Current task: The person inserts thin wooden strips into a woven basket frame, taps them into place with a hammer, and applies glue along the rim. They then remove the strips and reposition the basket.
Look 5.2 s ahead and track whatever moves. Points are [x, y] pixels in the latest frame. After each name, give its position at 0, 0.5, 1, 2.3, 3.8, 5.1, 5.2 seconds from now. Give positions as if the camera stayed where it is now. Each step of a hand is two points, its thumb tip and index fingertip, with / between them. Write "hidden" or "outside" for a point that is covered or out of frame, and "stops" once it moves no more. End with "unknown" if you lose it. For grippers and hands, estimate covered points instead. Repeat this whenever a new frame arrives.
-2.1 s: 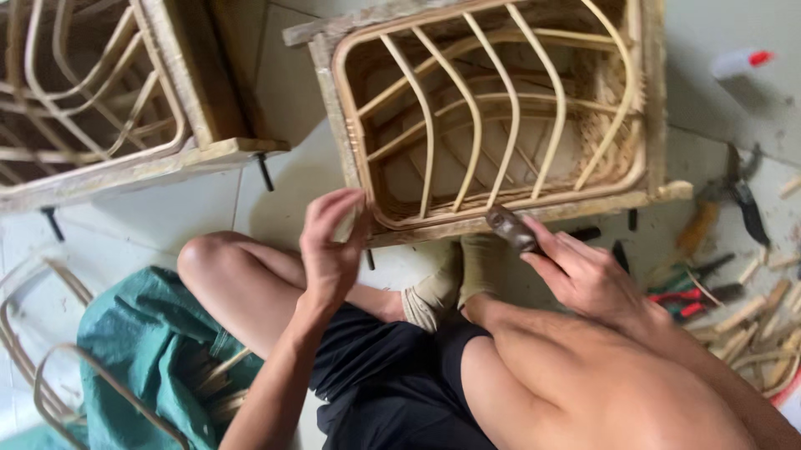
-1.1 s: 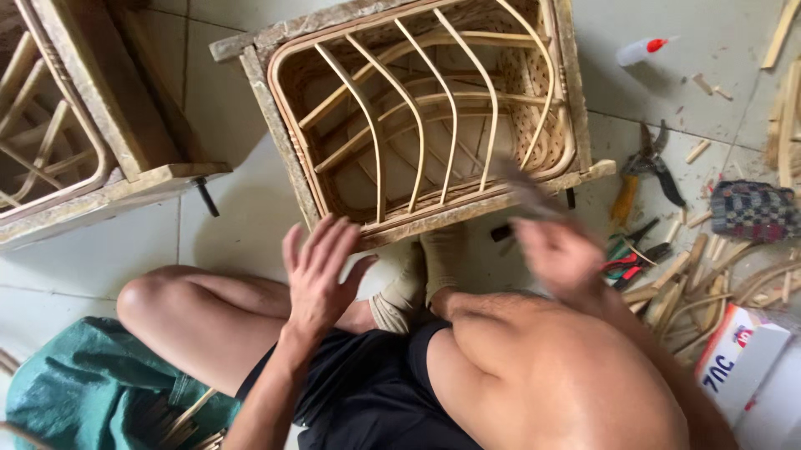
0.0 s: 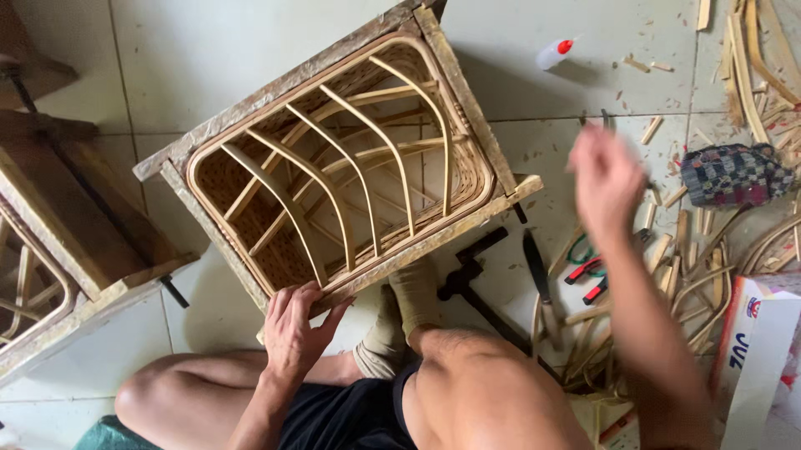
woven basket in wooden mold frame: [340, 172] [347, 173] [325, 190] [320, 196] [327, 198] [334, 190] [338, 187]
white glue bottle with red cap: [554, 54] [576, 49] [476, 14] [276, 145] [342, 110] [415, 66] [421, 64]
left hand: [345, 303]/[318, 291] [352, 303]/[324, 294] [356, 308]/[324, 292] [242, 217]/[207, 203] stops
right hand: [577, 151]/[579, 147] [576, 37]/[585, 36] [487, 33]/[467, 10] [294, 154]/[281, 130] [365, 114]/[357, 94] [432, 76]/[427, 54] [440, 72]/[437, 51]

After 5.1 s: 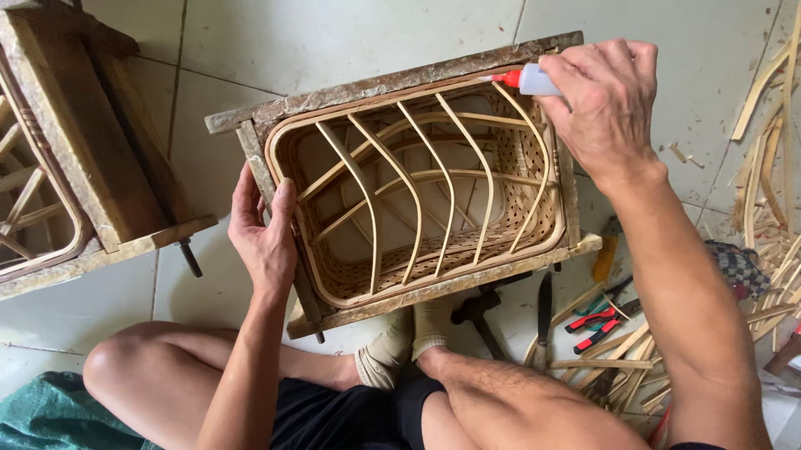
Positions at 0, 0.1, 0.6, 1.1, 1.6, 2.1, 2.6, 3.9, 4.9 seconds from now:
woven basket in wooden mold frame: [411, 190] [413, 187] [409, 183] [412, 176] [408, 178] [403, 172] [398, 168] [407, 163] [411, 154]
white glue bottle with red cap: [533, 80] [541, 79] [583, 71] [583, 159] [572, 152] [579, 194] [584, 220] [574, 248] [568, 266]
left hand: [285, 188]/[252, 160] [286, 187]/[253, 159] [284, 183]/[254, 154] [279, 178]/[250, 152] [272, 180]/[245, 151] [272, 177]/[242, 146] [267, 177]/[237, 148] [381, 298]/[360, 258] [369, 285]/[369, 279]
right hand: [539, 93]/[547, 69] [549, 92]/[558, 70] [592, 89]/[605, 70] [587, 160]/[578, 156] [584, 149]/[567, 162] [592, 196]/[572, 200] [590, 216]/[575, 223] [577, 248]/[573, 257] [574, 276]/[581, 252]

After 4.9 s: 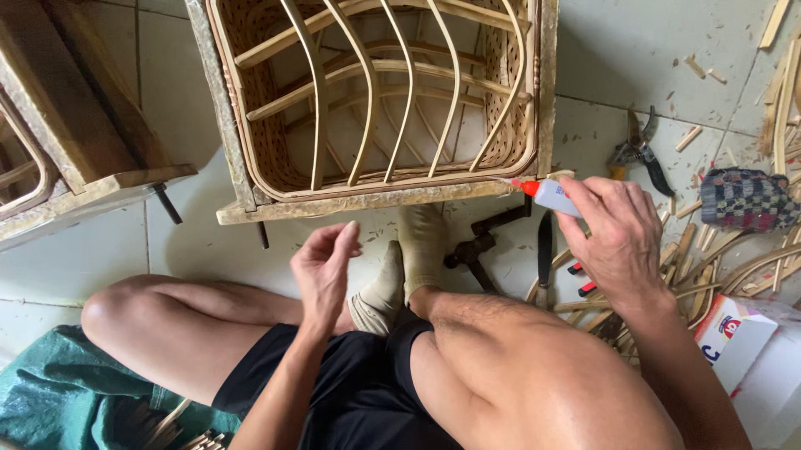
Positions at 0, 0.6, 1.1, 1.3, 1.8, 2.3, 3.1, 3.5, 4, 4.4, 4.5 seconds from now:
white glue bottle with red cap: [553, 195] [533, 202] [504, 207] [484, 203] [454, 204] [437, 207] [387, 213] [372, 218] [357, 217] [360, 203] [355, 183]
left hand: [351, 231]/[353, 227] [358, 210]/[364, 214] [358, 211]/[363, 222] [357, 211]/[362, 224] [352, 212]/[358, 221] [337, 214]/[345, 223] [325, 220]/[333, 223] [319, 222]/[328, 225] [316, 224]/[325, 225] [306, 225]/[318, 230] [303, 224]/[315, 230]
right hand: [561, 207]/[565, 177] [544, 217]/[545, 186] [515, 220]/[513, 189] [496, 215]/[490, 187] [471, 222]/[463, 190] [449, 224]/[439, 190] [401, 230]/[389, 196] [384, 232]/[368, 201] [368, 230]/[356, 200] [372, 216]/[361, 185] [368, 195]/[353, 165]

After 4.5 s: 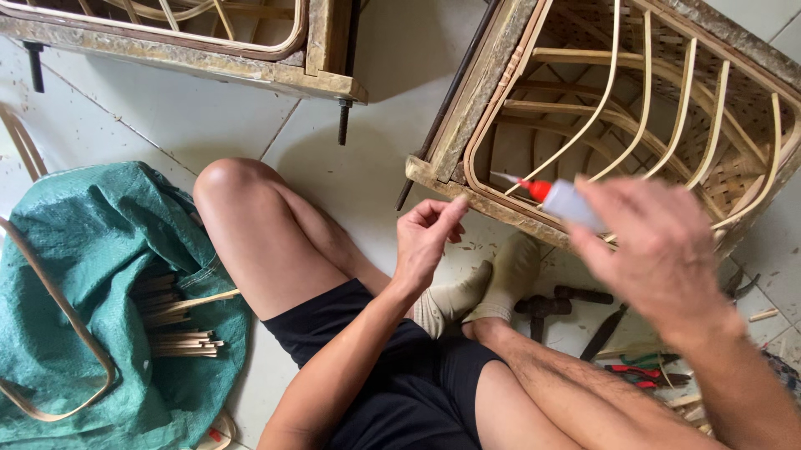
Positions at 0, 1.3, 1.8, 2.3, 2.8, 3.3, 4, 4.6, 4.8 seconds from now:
white glue bottle with red cap: [566, 202] [561, 73] [559, 56] [589, 16] outside outside [668, 24] [701, 37] [715, 44]
left hand: [461, 204]/[461, 215] [457, 204]/[457, 218] [460, 203]/[456, 221] [463, 203]/[452, 223] [460, 206]/[449, 227] [460, 206]/[448, 225] [462, 206]/[451, 223] stops
right hand: [568, 220]/[579, 187] [581, 44]/[571, 44] [588, 24]/[584, 21] outside outside outside [674, 42]/[693, 23] [707, 54]/[726, 38] [723, 61]/[744, 42]

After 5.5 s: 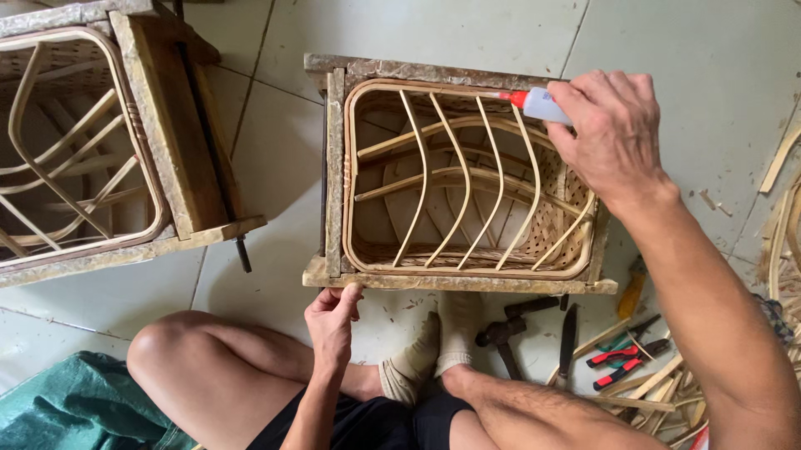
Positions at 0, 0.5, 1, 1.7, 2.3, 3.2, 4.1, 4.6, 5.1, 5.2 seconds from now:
white glue bottle with red cap: [541, 104] [517, 100] [591, 104] [643, 110] [670, 136] [644, 211] [626, 239] [613, 272] [613, 279] [612, 287]
left hand: [354, 287]/[357, 295] [354, 285]/[358, 297] [353, 286]/[357, 295] [352, 279]/[355, 293] [351, 274]/[357, 280] [348, 272]/[355, 275] [342, 268]/[350, 275] [339, 270]/[347, 279] [343, 266]/[350, 274] [344, 264]/[351, 273]
right hand: [550, 115]/[556, 95] [531, 109]/[539, 90] [594, 111]/[604, 97] [656, 119]/[664, 102] [656, 162]/[673, 143] [661, 212]/[628, 216] [637, 241]/[610, 248] [629, 278]/[602, 279] [628, 283]/[601, 285] [627, 291]/[602, 292]

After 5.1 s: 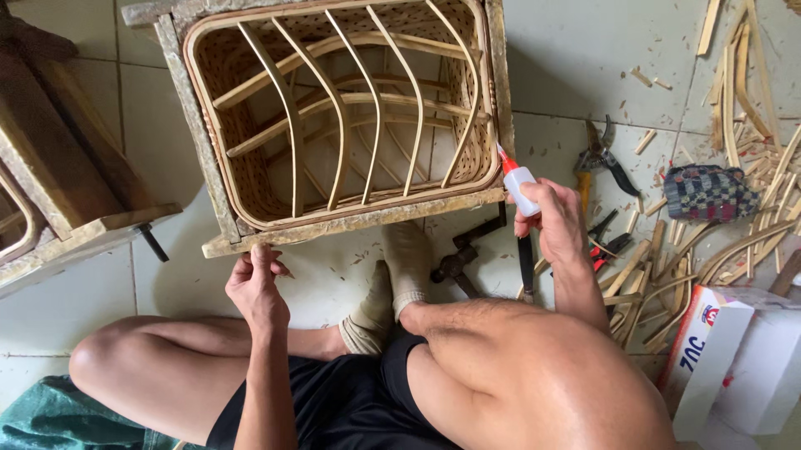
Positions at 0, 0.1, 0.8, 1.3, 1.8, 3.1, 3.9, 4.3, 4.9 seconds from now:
white glue bottle with red cap: [521, 188] [522, 196] [534, 196] [517, 203] [475, 205] [409, 225] [371, 229] [317, 182] [243, 174]
left hand: [259, 247]/[273, 255] [259, 245]/[273, 253] [365, 219]/[371, 224] [367, 222]/[371, 226] [359, 229]/[365, 232] [343, 237]/[351, 238] [338, 239]/[345, 239] [290, 246]/[306, 247] [291, 242]/[305, 249]
right hand: [532, 186]/[514, 199] [533, 195]/[517, 205] [540, 210]/[543, 181] [527, 216]/[524, 188] [483, 216]/[479, 189] [416, 232]/[406, 210] [383, 241]/[372, 216] [337, 183]/[310, 163] [246, 151]/[225, 147]

